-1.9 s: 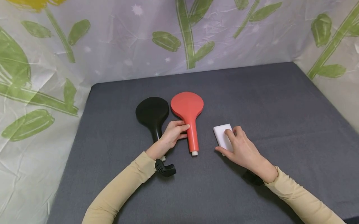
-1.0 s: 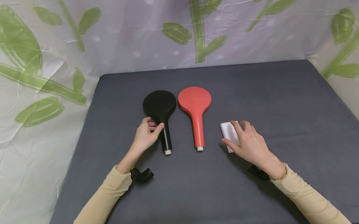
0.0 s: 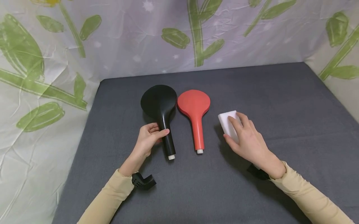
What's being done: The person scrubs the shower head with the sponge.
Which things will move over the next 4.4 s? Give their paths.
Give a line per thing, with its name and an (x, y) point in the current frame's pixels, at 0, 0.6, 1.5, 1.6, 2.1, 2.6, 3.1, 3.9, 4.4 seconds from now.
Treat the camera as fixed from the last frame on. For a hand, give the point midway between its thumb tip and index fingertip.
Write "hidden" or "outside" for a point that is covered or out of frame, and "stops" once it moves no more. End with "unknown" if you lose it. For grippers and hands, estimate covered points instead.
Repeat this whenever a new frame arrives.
black shower head: (162, 116) (188, 104) (193, 103) (192, 123) (192, 117) stops
white sponge: (231, 126) (192, 121) (196, 120) (200, 111) (212, 102) (196, 115) (190, 120) (194, 111) (215, 92)
left hand: (164, 129) (184, 134) (187, 138) (187, 138) (187, 138) (187, 138) stops
right hand: (224, 127) (191, 128) (196, 127) (200, 119) (207, 111) (195, 122) (189, 126) (194, 119) (209, 101)

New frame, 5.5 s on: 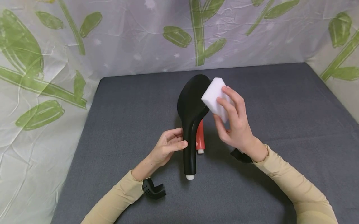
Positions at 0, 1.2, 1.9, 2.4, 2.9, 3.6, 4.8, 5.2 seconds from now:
black shower head: (192, 116) (192, 115) (198, 119) (194, 115) (197, 116) (191, 118) (190, 118) (188, 118)
white sponge: (217, 99) (219, 105) (235, 93) (233, 95) (235, 90) (224, 94) (219, 96) (195, 115)
left hand: (187, 139) (188, 140) (187, 138) (185, 133) (182, 131) (175, 125) stops
right hand: (212, 109) (218, 112) (232, 94) (230, 97) (232, 89) (223, 97) (213, 102) (191, 121)

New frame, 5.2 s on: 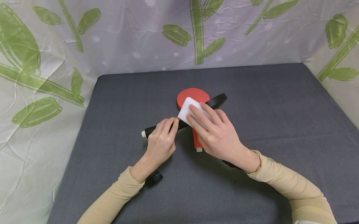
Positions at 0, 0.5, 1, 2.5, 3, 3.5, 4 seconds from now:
black shower head: (187, 117) (186, 118) (187, 120) (195, 116) (194, 120) (191, 120) (196, 123)
white sponge: (194, 114) (201, 105) (198, 108) (194, 119) (201, 101) (197, 110) (212, 92)
left hand: (172, 123) (171, 122) (175, 123) (191, 138) (191, 138) (187, 135) (191, 137)
right hand: (191, 120) (197, 112) (196, 115) (191, 127) (196, 110) (192, 115) (204, 99)

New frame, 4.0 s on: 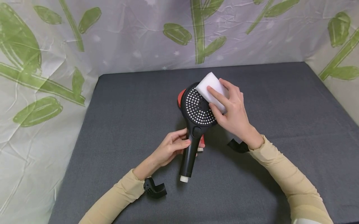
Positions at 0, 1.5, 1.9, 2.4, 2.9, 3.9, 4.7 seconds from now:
black shower head: (197, 122) (197, 123) (192, 117) (181, 105) (181, 101) (173, 101) (175, 104)
white sponge: (213, 91) (196, 102) (209, 100) (193, 129) (191, 116) (188, 119) (189, 120)
left hand: (191, 136) (192, 137) (188, 133) (178, 123) (178, 123) (171, 119) (174, 125)
right hand: (205, 98) (192, 108) (203, 105) (188, 137) (188, 124) (184, 128) (185, 132)

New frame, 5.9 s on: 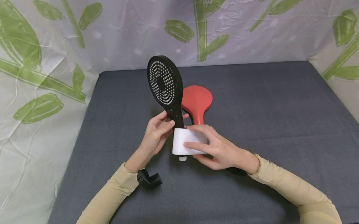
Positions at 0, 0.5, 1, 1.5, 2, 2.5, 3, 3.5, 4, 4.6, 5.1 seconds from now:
black shower head: (171, 101) (176, 103) (164, 101) (172, 104) (162, 99) (171, 102) (162, 100) (167, 102) (163, 98) (172, 102) (158, 96)
white sponge: (190, 142) (191, 123) (185, 150) (190, 120) (188, 149) (187, 118) (186, 147) (188, 120) (187, 147) (188, 119) (188, 140)
left hand: (175, 116) (175, 118) (171, 113) (176, 123) (170, 114) (175, 124) (167, 112) (170, 118) (167, 112) (172, 120) (162, 108)
right hand: (186, 150) (187, 134) (184, 154) (186, 130) (187, 153) (183, 127) (183, 151) (183, 129) (184, 151) (184, 127) (185, 147)

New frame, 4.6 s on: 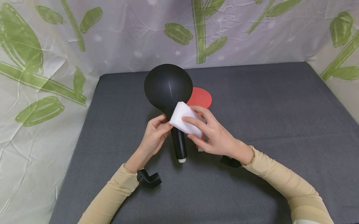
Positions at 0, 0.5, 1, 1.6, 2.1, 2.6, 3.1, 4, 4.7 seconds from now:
black shower head: (172, 103) (158, 98) (164, 101) (170, 102) (157, 99) (157, 102) (155, 100) (155, 100) (159, 104)
white sponge: (187, 120) (187, 140) (186, 126) (190, 123) (185, 136) (182, 150) (185, 142) (189, 136) (177, 152)
left hand: (171, 121) (162, 110) (167, 117) (171, 120) (159, 109) (159, 110) (159, 111) (153, 108) (160, 111)
right hand: (183, 128) (184, 147) (183, 130) (187, 125) (182, 144) (180, 154) (182, 148) (187, 139) (176, 156)

